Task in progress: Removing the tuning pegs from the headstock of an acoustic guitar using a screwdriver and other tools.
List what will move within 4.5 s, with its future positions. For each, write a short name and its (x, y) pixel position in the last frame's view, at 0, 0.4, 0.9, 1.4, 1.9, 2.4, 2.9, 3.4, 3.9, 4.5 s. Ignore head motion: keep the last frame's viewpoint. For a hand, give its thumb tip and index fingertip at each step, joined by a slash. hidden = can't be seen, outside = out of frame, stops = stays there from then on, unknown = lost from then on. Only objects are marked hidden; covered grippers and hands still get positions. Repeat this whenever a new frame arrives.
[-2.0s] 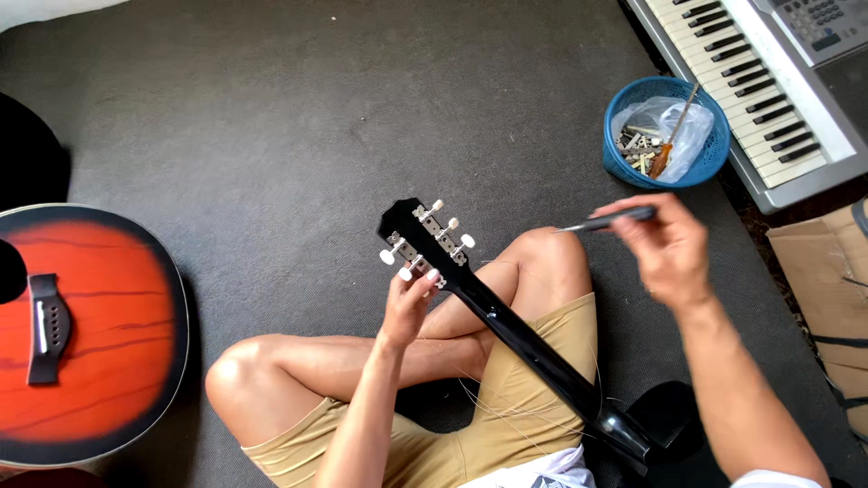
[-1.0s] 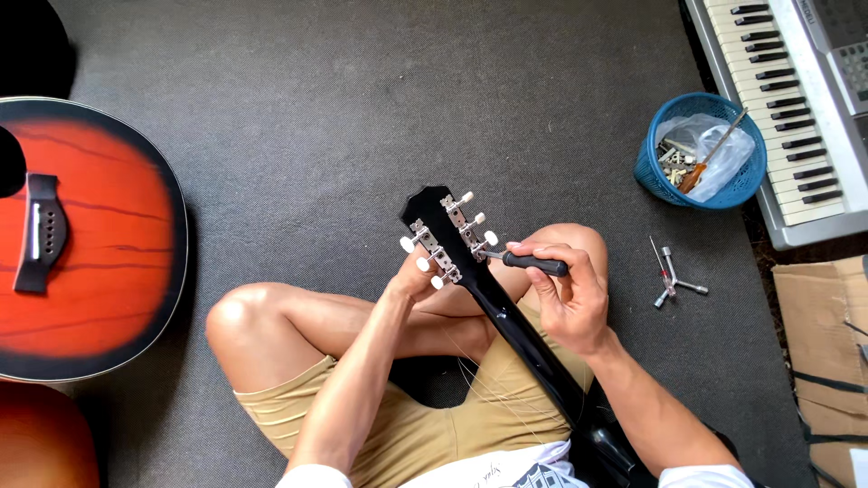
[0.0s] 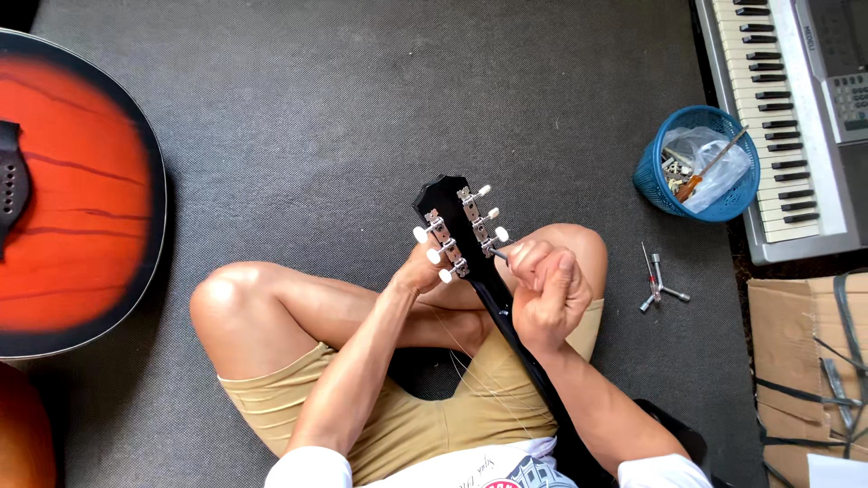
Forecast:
black-handled screwdriver: (507, 259) (503, 258) (501, 255) (516, 269) (515, 270) (516, 271) (519, 272) stops
left hand: (465, 262)/(468, 242) (435, 273)/(437, 256) (423, 284)/(426, 265) (428, 283)/(430, 264) (466, 261)/(467, 241) (468, 256)/(470, 236) (469, 262)/(472, 242) (436, 270)/(440, 254) (431, 271)/(435, 256) (428, 271)/(432, 257)
right hand: (571, 257)/(538, 292) (568, 258)/(540, 296) (554, 252)/(538, 297) (517, 262)/(532, 275) (521, 277)/(524, 270) (521, 284)/(523, 257) (525, 284)/(525, 257) (517, 287)/(524, 248) (523, 282)/(524, 256) (531, 280)/(530, 246)

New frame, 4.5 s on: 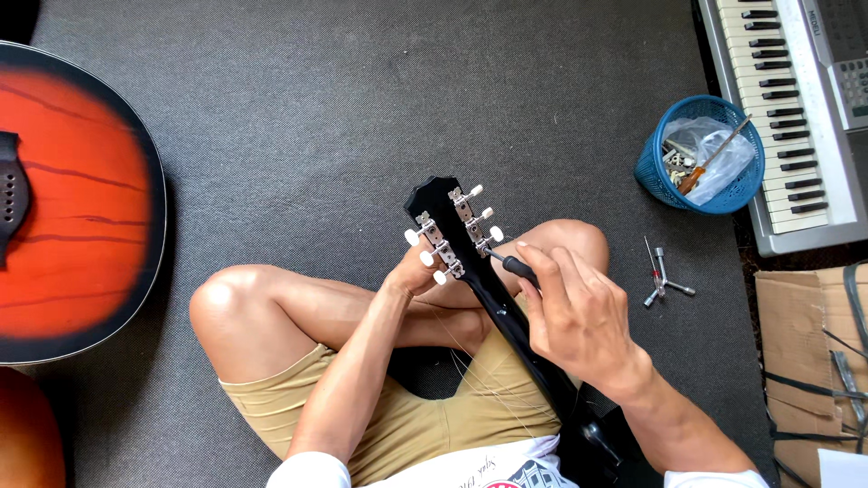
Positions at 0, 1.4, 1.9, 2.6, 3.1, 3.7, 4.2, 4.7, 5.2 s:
left hand: (427, 270)/(431, 255) (425, 268)/(428, 255) (426, 267)/(430, 254) (448, 254)/(452, 238) (458, 250)/(461, 237) (438, 235)/(439, 240) (438, 230)/(440, 233) (406, 263)/(429, 244) (483, 255)/(467, 248)
right hand: (522, 276)/(521, 242) (521, 276)/(516, 247) (520, 276)/(517, 250) (515, 280)/(519, 256) (518, 278)/(521, 257) (514, 277)/(517, 258) (520, 282)/(527, 260) (528, 279)/(529, 260) (521, 279)/(521, 263)

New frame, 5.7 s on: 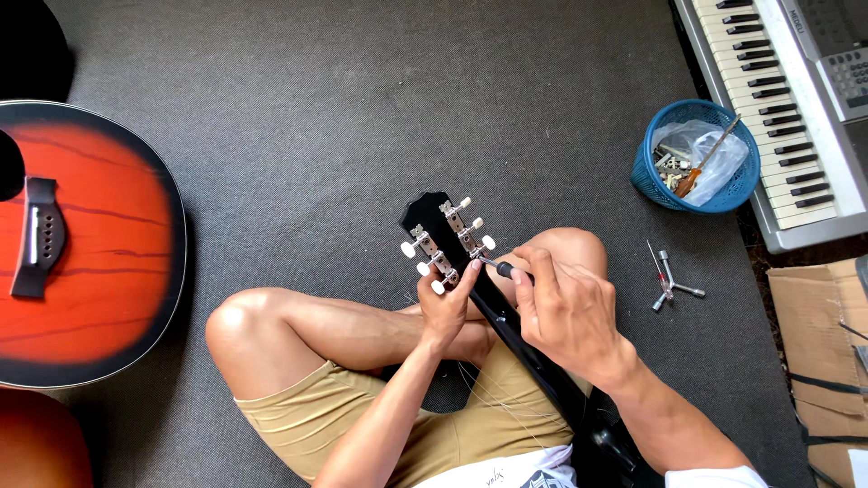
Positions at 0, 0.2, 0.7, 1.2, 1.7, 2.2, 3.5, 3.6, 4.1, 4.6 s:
right hand: (515, 274)/(516, 254) (512, 274)/(511, 252) (512, 275)/(514, 250) (516, 272)/(512, 246) (511, 277)/(505, 240) (513, 275)/(516, 235) (506, 275)/(507, 237) (508, 274)/(508, 239) (509, 279)/(504, 238) (506, 274)/(513, 227)

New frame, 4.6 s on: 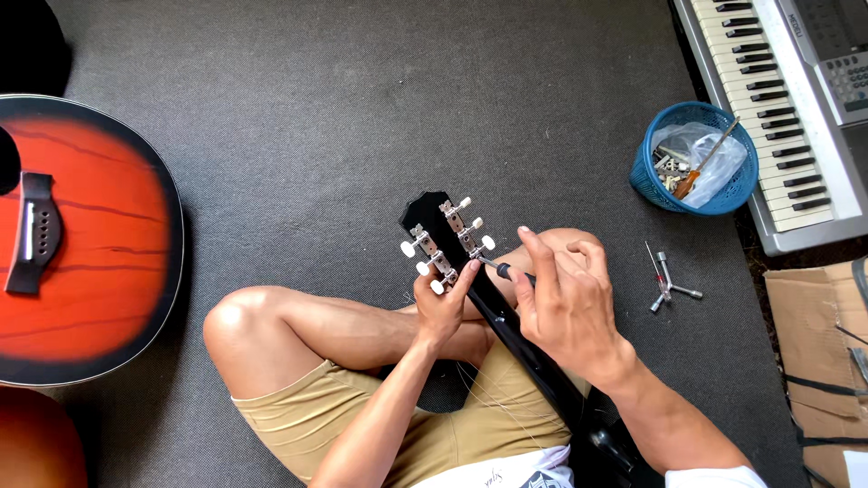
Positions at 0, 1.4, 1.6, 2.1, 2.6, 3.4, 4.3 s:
black-handled screwdriver: (506, 271) (507, 272) (517, 265) (492, 206) (488, 223) stops
right hand: (508, 274)/(516, 226) (512, 279)/(500, 243) (528, 266)/(518, 249) (508, 200)/(505, 200) (498, 239)/(498, 236) (481, 262)/(486, 251) (484, 260)/(489, 254)

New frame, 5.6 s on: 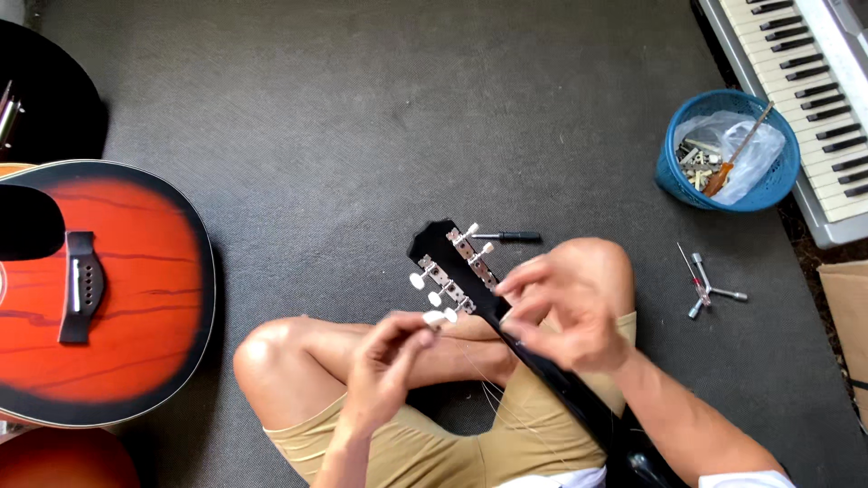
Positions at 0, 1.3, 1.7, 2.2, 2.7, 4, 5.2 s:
black guitar neck with headstock: (521, 344) (521, 344) (521, 344) (521, 344) (524, 333) (524, 342) (496, 348)
black-handled screwdriver: (510, 237) (510, 237) (510, 237) (495, 239) (511, 200) (534, 278) (506, 286)
tuning peg with white knob: (434, 319) (401, 169) stops
left hand: (429, 331)/(436, 319) (399, 174)/(397, 173) (387, 190)/(386, 191) (416, 271)/(425, 256) (471, 271)/(457, 265) (474, 268)/(468, 252) (417, 278)/(427, 264)
right hand: (515, 323)/(509, 319) (405, 171)/(405, 170) (434, 170)/(437, 175) (504, 240)/(507, 235) (511, 212)/(507, 203) (521, 280)/(523, 273) (490, 284)/(494, 284)

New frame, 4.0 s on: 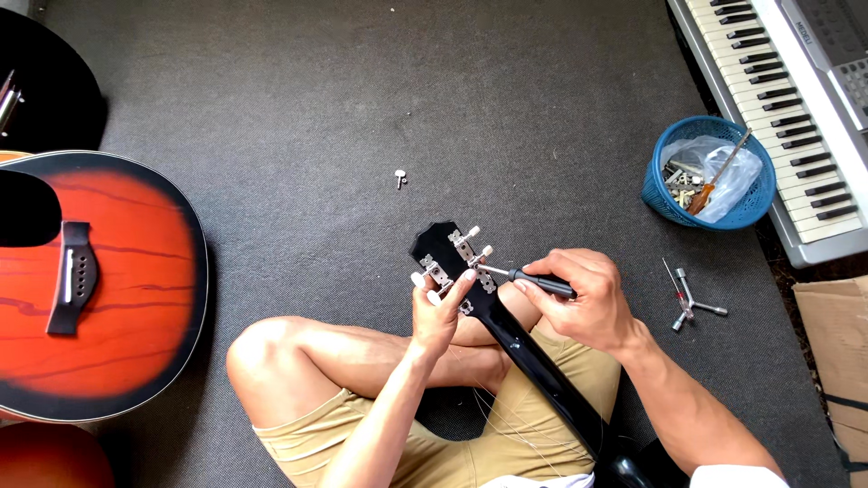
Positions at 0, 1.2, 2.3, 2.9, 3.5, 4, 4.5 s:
black guitar neck with headstock: (518, 344) (494, 345) (516, 336) stops
black-handled screwdriver: (532, 279) (504, 286) (551, 191) (551, 187) stops
left hand: (471, 271)/(466, 256) (414, 281)/(424, 268) (454, 243)/(455, 245) (407, 178)/(405, 180) (414, 185)/(407, 182) (412, 185)/(402, 182) (403, 190)/(395, 191)
right hand: (519, 280)/(521, 273) (490, 283)/(494, 282) (557, 189)/(552, 188) (558, 188)/(553, 184) stops

